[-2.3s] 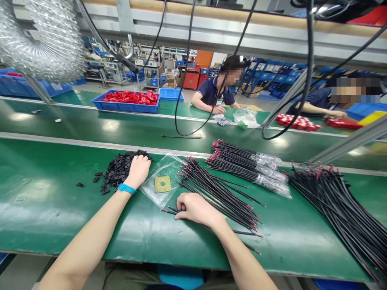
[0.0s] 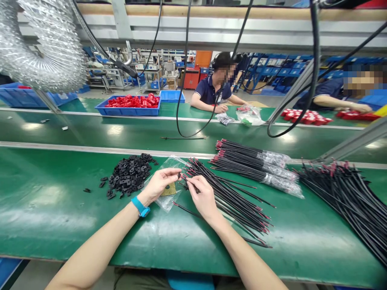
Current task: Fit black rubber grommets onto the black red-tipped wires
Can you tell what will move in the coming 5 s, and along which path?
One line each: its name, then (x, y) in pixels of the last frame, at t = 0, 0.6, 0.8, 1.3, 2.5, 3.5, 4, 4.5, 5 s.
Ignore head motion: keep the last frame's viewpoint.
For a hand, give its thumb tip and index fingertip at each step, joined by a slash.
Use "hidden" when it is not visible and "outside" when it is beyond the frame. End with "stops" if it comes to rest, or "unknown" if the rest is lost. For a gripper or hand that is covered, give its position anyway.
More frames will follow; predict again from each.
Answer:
black rubber grommet: (181, 176) (185, 185) (185, 186) (186, 186) (185, 184) (185, 185) (185, 185) hidden hidden
left hand: (179, 178)/(181, 171) (183, 185)/(188, 181) (183, 186)/(189, 184) (186, 186)/(189, 184) (184, 185)/(186, 171) (184, 185)/(186, 171) (184, 185)/(186, 171) (157, 144)/(156, 144) unknown
right hand: (190, 183)/(185, 180) (188, 184)/(186, 188) (187, 186)/(187, 190) (190, 185)/(186, 189) (189, 185)/(185, 189) (187, 186)/(185, 192) (189, 184)/(185, 187) (203, 175)/(201, 173) (202, 175)/(203, 178)

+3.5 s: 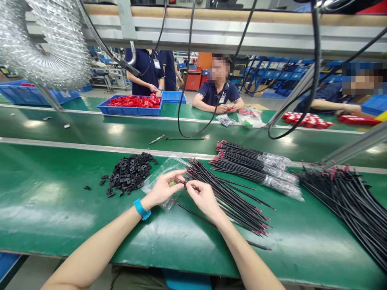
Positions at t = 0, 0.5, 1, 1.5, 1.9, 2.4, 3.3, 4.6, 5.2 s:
slim silver pen-like tool: (157, 139) (157, 139) (158, 139) (161, 139) (164, 140) (148, 153) (163, 168) (195, 184) (197, 182)
left hand: (184, 185)/(186, 171) (184, 185)/(186, 171) (158, 144)/(157, 143) unknown
right hand: (187, 186)/(185, 192) (189, 184)/(185, 187) (203, 175)/(201, 173) (202, 176)/(203, 179) (192, 182)/(194, 185) (181, 193)/(183, 196) (181, 189)/(182, 183) (195, 179)/(194, 185) (199, 176)/(196, 179)

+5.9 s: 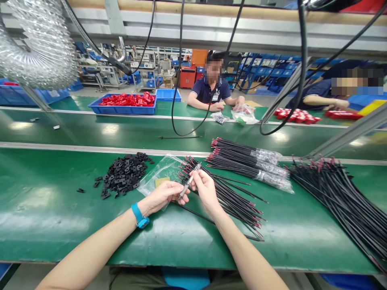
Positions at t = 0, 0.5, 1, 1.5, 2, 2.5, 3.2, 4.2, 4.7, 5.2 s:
slim silver pen-like tool: (189, 182) (191, 178) (191, 176) stops
left hand: (184, 187)/(188, 193) (186, 190)/(186, 194) (188, 193)/(187, 196) (187, 193)/(189, 187) (186, 191)/(189, 188) (187, 192)/(188, 194) (187, 191)/(187, 192) (183, 186)/(186, 186) stops
right hand: (194, 172)/(191, 176) (187, 178)/(185, 182) (186, 180)/(189, 186) (191, 175)/(187, 180) (192, 175)/(188, 180) (191, 175)/(188, 181) (190, 176)/(186, 181) stops

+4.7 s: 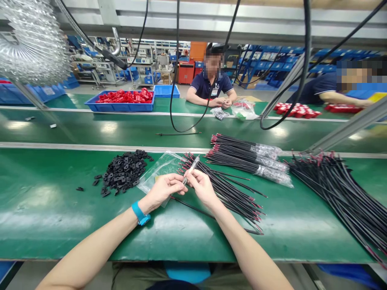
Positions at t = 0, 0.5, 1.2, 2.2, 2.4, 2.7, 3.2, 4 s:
slim silver pen-like tool: (190, 172) (191, 171) (190, 171) (179, 175) (178, 176) stops
left hand: (185, 186)/(185, 181) (186, 188)/(184, 180) (185, 183)/(184, 185) (179, 178)/(177, 174) (178, 175)/(178, 173) (178, 175)/(179, 174) (178, 177)/(180, 171) (181, 181)/(181, 176)
right hand: (186, 174)/(185, 177) (187, 173)/(185, 177) (186, 174)/(184, 175) (184, 179)/(182, 170) (183, 181)/(178, 178) stops

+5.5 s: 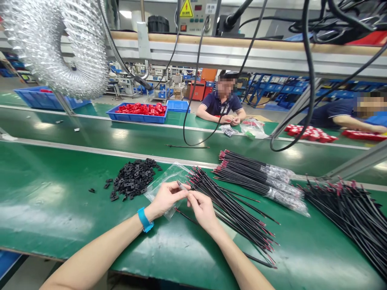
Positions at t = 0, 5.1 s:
slim silver pen-like tool: (183, 188) (191, 186)

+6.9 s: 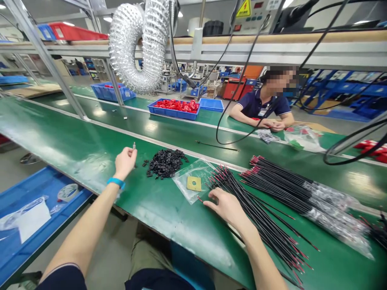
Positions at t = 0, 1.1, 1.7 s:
slim silver pen-like tool: (133, 151) (116, 158) (116, 158)
black red-tipped wire: (237, 234) (246, 226) (248, 223)
left hand: (136, 151)/(134, 153) (178, 153)/(178, 149) (197, 165)/(198, 162)
right hand: (205, 202)/(211, 200) (208, 190)/(205, 189) (213, 189)/(209, 187)

